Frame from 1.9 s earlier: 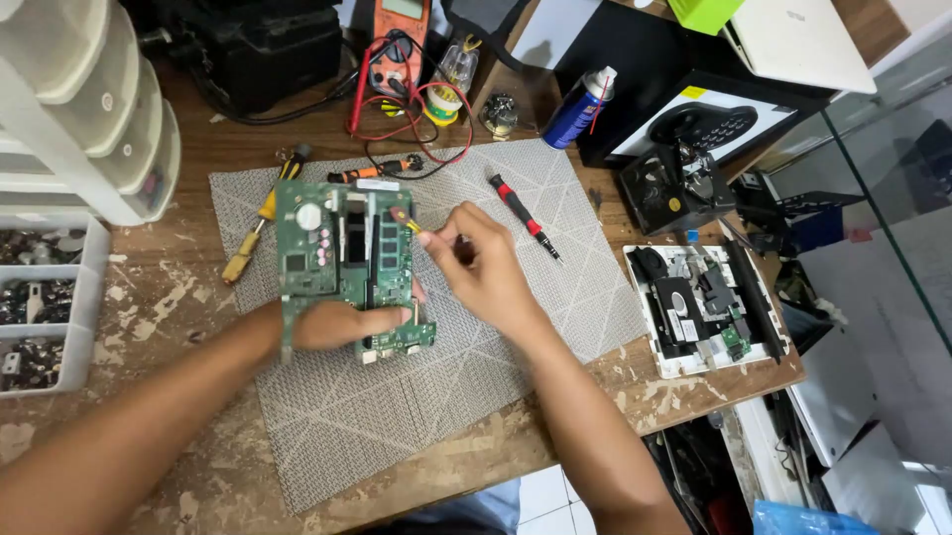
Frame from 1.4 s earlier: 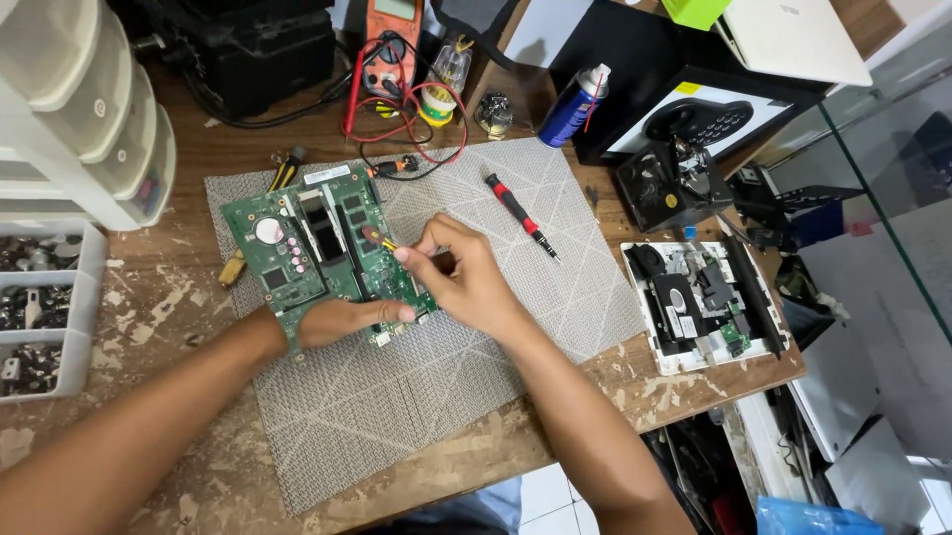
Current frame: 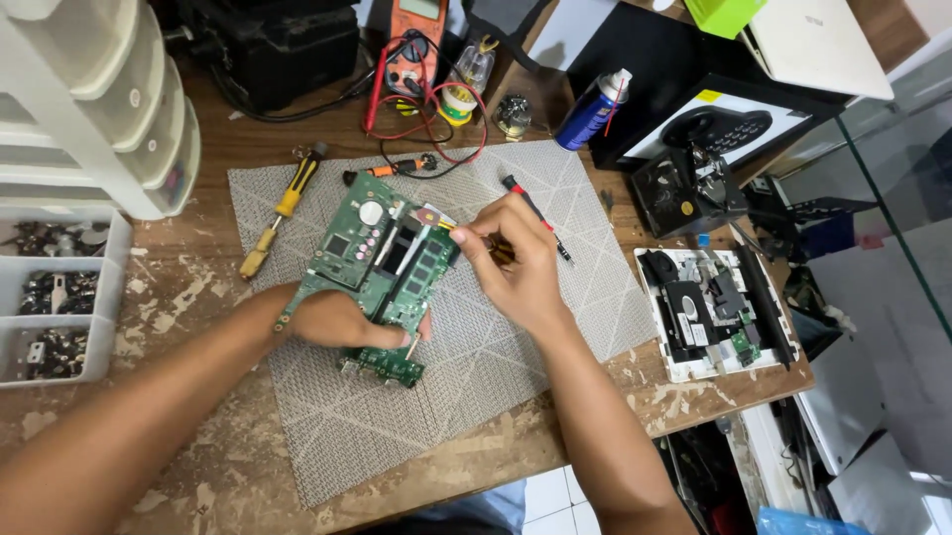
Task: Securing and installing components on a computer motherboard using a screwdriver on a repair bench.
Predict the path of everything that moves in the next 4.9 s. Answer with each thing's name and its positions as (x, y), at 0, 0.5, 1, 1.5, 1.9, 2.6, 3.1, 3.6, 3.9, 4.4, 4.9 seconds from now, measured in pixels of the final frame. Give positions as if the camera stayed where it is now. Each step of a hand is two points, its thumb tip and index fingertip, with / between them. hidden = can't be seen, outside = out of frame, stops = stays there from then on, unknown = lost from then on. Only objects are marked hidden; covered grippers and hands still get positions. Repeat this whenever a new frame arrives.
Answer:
green motherboard: (378, 275) (375, 277) (376, 274) (372, 272) (372, 269) (371, 265) (366, 260) (370, 270) (443, 273) (490, 324) (467, 324)
small yellow brush: (464, 235) (443, 239) (444, 255) (426, 273) (446, 261) (430, 246) (507, 257) (500, 246) (495, 238) (486, 223) (486, 223)
left hand: (418, 326)/(373, 316) (429, 330)/(402, 309) (436, 350)/(425, 312) (436, 339)/(446, 307) (453, 336)/(400, 316) (423, 326)/(369, 318) (427, 313)/(360, 316) (434, 339)/(395, 333) (412, 359)/(440, 282) (426, 284)/(437, 278) (435, 317)/(439, 284)
right hand: (453, 230)/(466, 240) (431, 236)/(455, 253) (435, 248)/(457, 264) (416, 271)/(436, 286) (432, 255)/(456, 269) (425, 247)/(448, 260) (487, 227)/(489, 215) (440, 241)/(434, 215) (481, 201)/(461, 189) (473, 263)/(469, 250) (465, 240)/(470, 238)

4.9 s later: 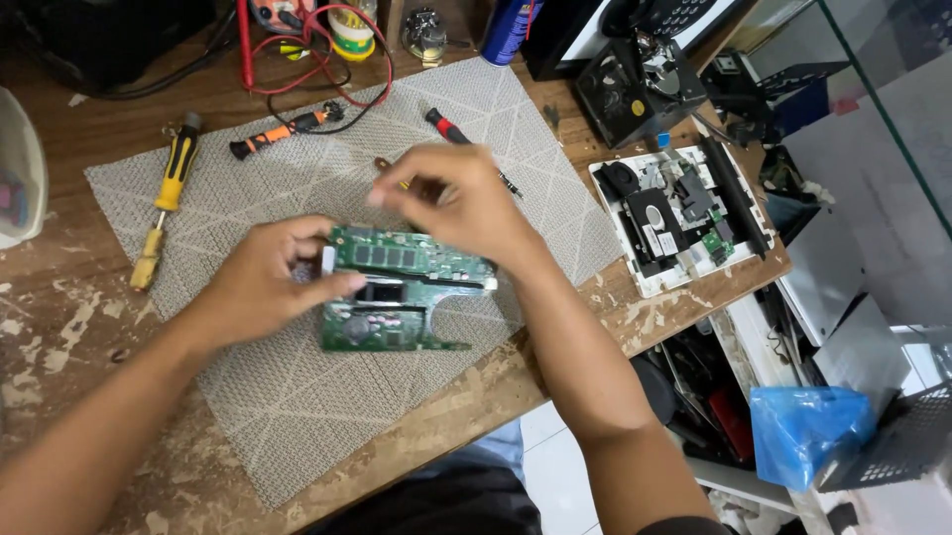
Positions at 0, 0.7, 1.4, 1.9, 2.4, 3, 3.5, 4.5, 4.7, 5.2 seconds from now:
green motherboard: (402, 288) (336, 199) (367, 240) (365, 241) (366, 244) (366, 244) (372, 253) stops
small yellow brush: (390, 171) (450, 216) (475, 190) (455, 156) stops
red and black screwdriver: (466, 146) (466, 146) (466, 146) (466, 146) (466, 146) (479, 139) (411, 127) (348, 153) (355, 162) (352, 163)
small black strip: hidden (422, 209) (449, 179) (453, 179) (453, 179) (453, 179) hidden hidden hidden hidden
left hand: (359, 289)/(361, 250) (258, 183)/(259, 169) (307, 236)/(288, 183) (330, 247)/(295, 175) (302, 246)/(292, 184) (343, 273)/(325, 204) (342, 283)/(332, 241) (341, 273)/(338, 242) stops
right hand: (368, 198)/(371, 194) (416, 219)/(425, 199) (447, 185)/(445, 167) (458, 179)/(455, 168) (488, 152)/(479, 143) (477, 152)/(482, 138) (413, 163)/(424, 68) (361, 208)/(383, 130) stops

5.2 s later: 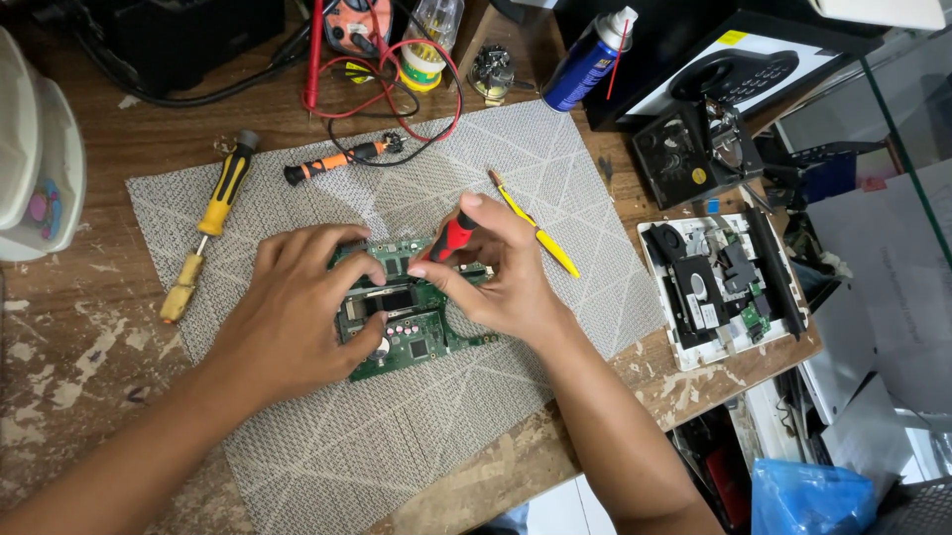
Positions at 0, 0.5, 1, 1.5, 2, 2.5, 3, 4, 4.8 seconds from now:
red and black screwdriver: (448, 244) (449, 245) (444, 250) (442, 251) (444, 275) (455, 311) (490, 319) (456, 256) (465, 265)
right hand: (420, 270)/(466, 203) (417, 276)/(466, 209) (413, 279)/(464, 210) (409, 279)/(463, 210) (409, 276)/(451, 224) (414, 280)/(435, 222) (423, 280)/(434, 206) (422, 259)/(465, 184) (425, 262)/(463, 194)

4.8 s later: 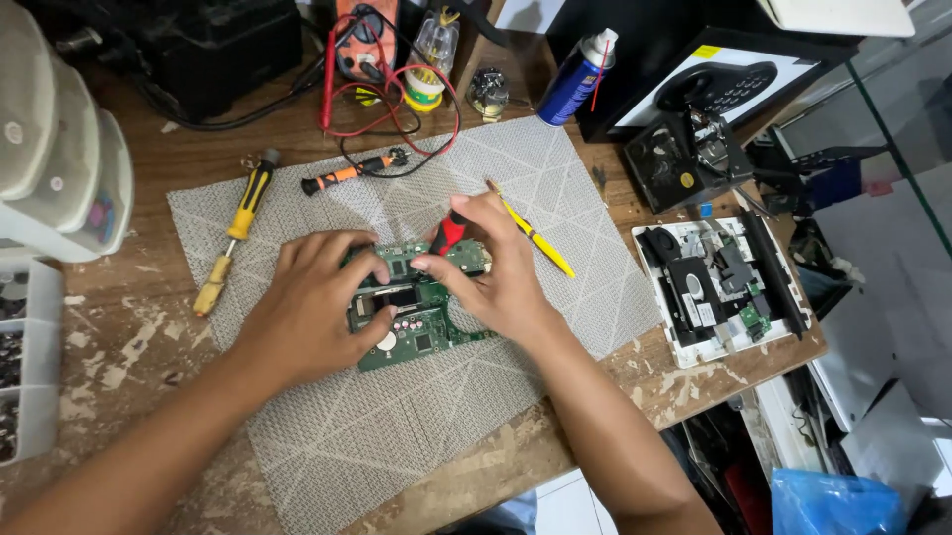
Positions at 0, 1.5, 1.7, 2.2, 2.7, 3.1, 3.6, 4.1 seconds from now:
left hand: (391, 313)/(381, 285) (408, 330)/(405, 289) stops
right hand: (425, 259)/(456, 195) (426, 263)/(443, 195) (438, 257)/(454, 189) (435, 260)/(445, 189) (436, 260)/(447, 193) (439, 251)/(455, 186) (444, 251)/(459, 181) (445, 258)/(456, 190)

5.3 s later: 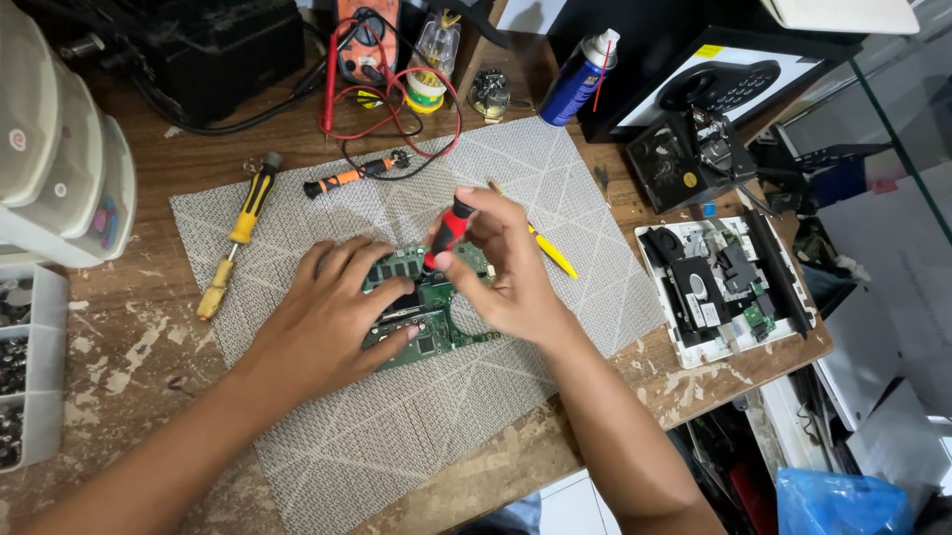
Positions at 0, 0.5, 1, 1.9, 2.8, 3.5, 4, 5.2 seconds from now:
red and black screwdriver: (448, 238) (445, 241) (455, 227) (450, 241) (447, 234) (484, 197) (455, 212) (487, 207)
left hand: (411, 334)/(409, 294) (410, 334)/(408, 294) (411, 335)/(409, 294) (411, 338)/(405, 298) (408, 340)/(404, 297) (389, 293)/(393, 272) (382, 286)/(389, 277) (402, 341)/(400, 259)
right hand: (442, 257)/(460, 190) (437, 258)/(456, 199) (447, 240)/(470, 167) (452, 254)/(460, 180) (434, 258)/(458, 180) (502, 189)/(539, 140) (473, 203)/(509, 152) (496, 189)/(552, 136)

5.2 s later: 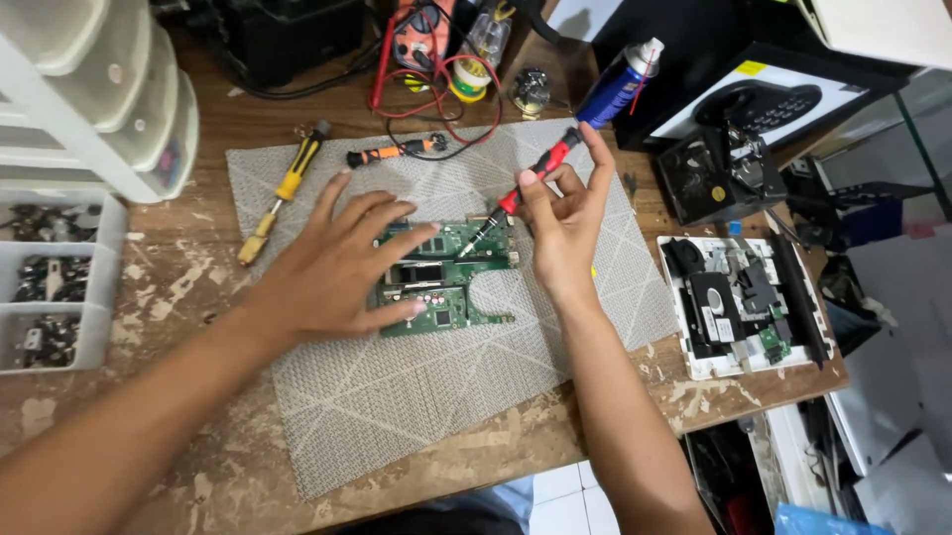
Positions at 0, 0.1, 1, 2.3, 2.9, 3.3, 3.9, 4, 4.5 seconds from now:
red and black screwdriver: (519, 193) (520, 195) (527, 191) (451, 233) (429, 252) (417, 258) (435, 246) stops
left hand: (425, 308)/(432, 231) (424, 319)/(432, 233) (424, 305)/(429, 237) (396, 291)/(417, 243) (397, 295)/(413, 255) (395, 294)/(409, 258) (390, 276)/(404, 245) (390, 276)/(401, 245) (386, 263)/(389, 257)
right hand: (530, 176)/(590, 131) (533, 176)/(592, 131) (533, 176)/(591, 132) (436, 256)/(483, 191) (409, 276)/(443, 224) (405, 277)/(417, 231) (418, 269)/(448, 203) (421, 264)/(455, 202) (420, 273)/(445, 208)

